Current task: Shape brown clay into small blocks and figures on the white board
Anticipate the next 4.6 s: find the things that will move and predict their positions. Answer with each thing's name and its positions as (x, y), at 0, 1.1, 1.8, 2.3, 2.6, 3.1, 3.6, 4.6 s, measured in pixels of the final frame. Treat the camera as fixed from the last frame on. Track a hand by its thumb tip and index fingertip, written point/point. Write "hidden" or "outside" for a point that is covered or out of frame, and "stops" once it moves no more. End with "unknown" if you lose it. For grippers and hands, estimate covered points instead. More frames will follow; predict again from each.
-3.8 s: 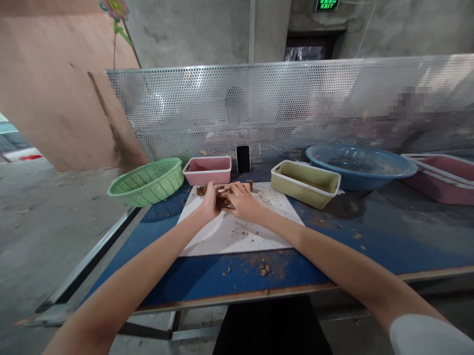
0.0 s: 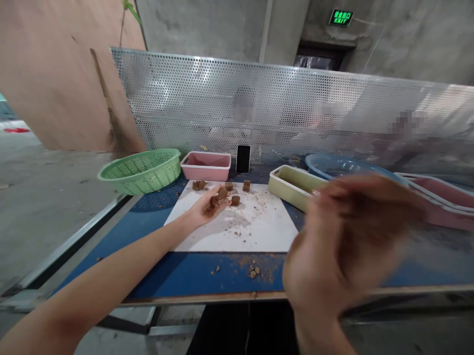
small brown clay block: (222, 193) (230, 198) (233, 199) (233, 200) (232, 200) (231, 200) (231, 198) (232, 203)
left hand: (221, 187)/(224, 189) (231, 195)/(233, 193) (231, 197)/(232, 191) (231, 198)/(233, 188) (230, 194)/(236, 195) (231, 196)/(233, 192) (231, 195)/(233, 192) (229, 200)/(236, 189)
right hand: (302, 188)/(309, 169) (226, 203)/(228, 194) (227, 203)/(225, 196) (227, 203)/(227, 200) (228, 203)/(230, 196) (228, 204)/(228, 193) (227, 203)/(228, 188) (227, 204)/(225, 204)

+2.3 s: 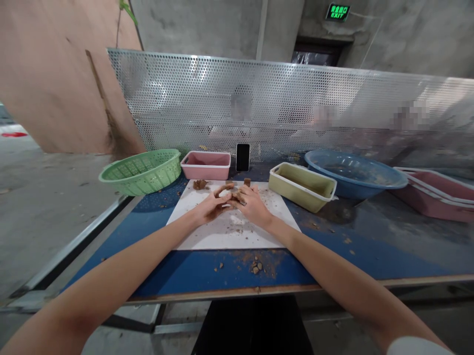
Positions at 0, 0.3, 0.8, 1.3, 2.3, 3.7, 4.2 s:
right hand: (228, 201)/(227, 198) (229, 201)/(231, 194) (228, 202)/(228, 191) (228, 201)/(228, 186) (228, 201)/(226, 201) (232, 193)/(235, 199) (231, 197)/(233, 202)

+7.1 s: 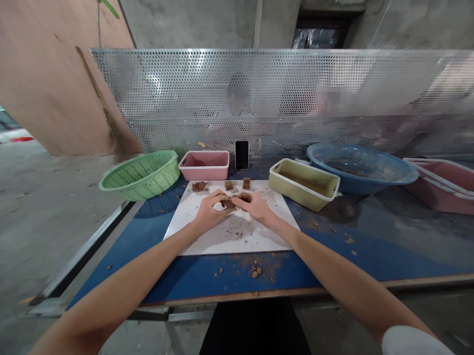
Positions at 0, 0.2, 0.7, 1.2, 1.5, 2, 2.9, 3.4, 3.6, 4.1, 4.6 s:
small brown clay block: (229, 203) (231, 203) (216, 210) hidden hidden hidden (222, 214) (221, 215) (220, 215) (220, 220) (222, 215)
left hand: (236, 208)/(234, 201) (236, 209)/(235, 202) (225, 219)/(227, 210) (171, 180)/(163, 176) (175, 181)/(167, 176) (181, 184)/(177, 179) (191, 189)/(193, 187) (204, 196)/(209, 196) stops
right hand: (232, 198)/(235, 206) (229, 205)/(237, 210) (230, 186)/(228, 191) (184, 217)/(181, 197) (184, 221)/(180, 200) (183, 221)/(182, 204) (222, 218)/(225, 216) (219, 221)/(223, 215) (220, 219)/(224, 219) (221, 219)/(220, 222) (223, 217)/(220, 222)

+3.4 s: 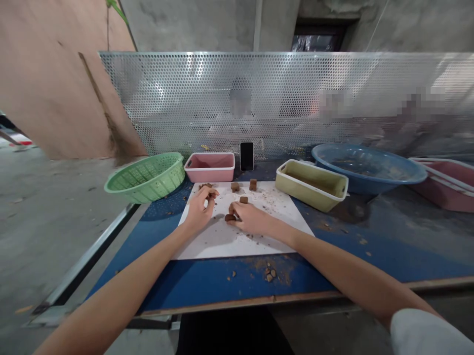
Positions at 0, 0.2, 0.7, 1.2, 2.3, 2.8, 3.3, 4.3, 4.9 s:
small brown clay block: (230, 217) (229, 217) (228, 222) (229, 216) (233, 207) (229, 207) (241, 192) (242, 195) (234, 203)
left hand: (212, 197)/(218, 197) (211, 197)/(217, 196) (210, 197)/(217, 197) (211, 198)/(218, 198) (223, 205)/(227, 197) (234, 213)/(231, 202) (229, 190)/(238, 186) (230, 199)/(242, 191) (239, 208)/(241, 199)
right hand: (228, 223)/(231, 217) (228, 221)/(232, 221) (229, 221)/(227, 224) (231, 219)/(227, 224) (231, 209)/(230, 213) (233, 207)/(234, 210) (247, 194)/(249, 197) (248, 197)/(248, 196) (237, 203)/(238, 205)

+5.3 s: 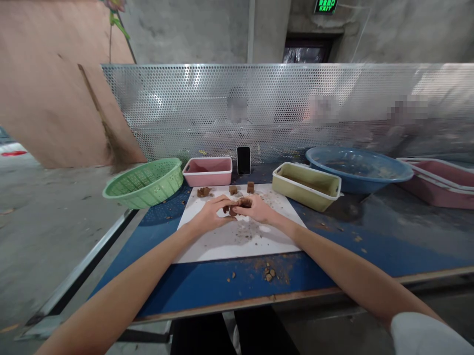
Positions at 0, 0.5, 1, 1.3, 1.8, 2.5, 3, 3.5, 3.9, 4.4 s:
small brown clay block: (232, 210) (232, 211) (232, 218) (229, 218) (230, 214) (225, 220) (228, 214) (230, 219) stops
left hand: (237, 217)/(238, 206) (237, 218)/(238, 211) (218, 204)/(221, 187) (217, 200)/(219, 189) (217, 199)/(220, 192) (214, 196)/(218, 192) (215, 197)/(220, 194) stops
right hand: (232, 210)/(233, 213) (231, 214)/(240, 219) (232, 223)/(231, 225) (227, 223)/(231, 227) (227, 224)/(230, 227) (224, 225)/(225, 224) (228, 216)/(230, 214) (228, 223)/(230, 224) stops

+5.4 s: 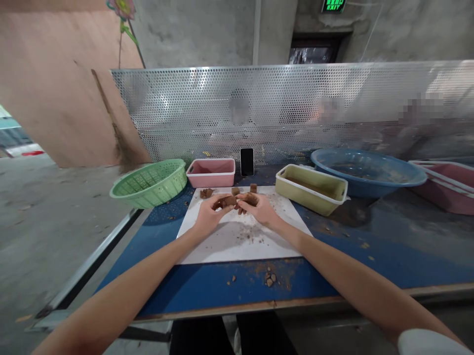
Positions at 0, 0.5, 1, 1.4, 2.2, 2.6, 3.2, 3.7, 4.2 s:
left hand: (233, 206)/(231, 195) (235, 207)/(231, 197) (233, 204)/(230, 196) (233, 204)/(229, 197) (235, 204)/(233, 199) (236, 208)/(239, 206) (237, 210)/(234, 204) stops
right hand: (237, 202)/(236, 202) (279, 174)/(292, 181) (282, 174)/(295, 189) (251, 190)/(243, 182) (236, 210)/(229, 194) (237, 206)/(231, 200) (242, 207)/(229, 204) (240, 209)/(235, 216) (242, 206)/(237, 214)

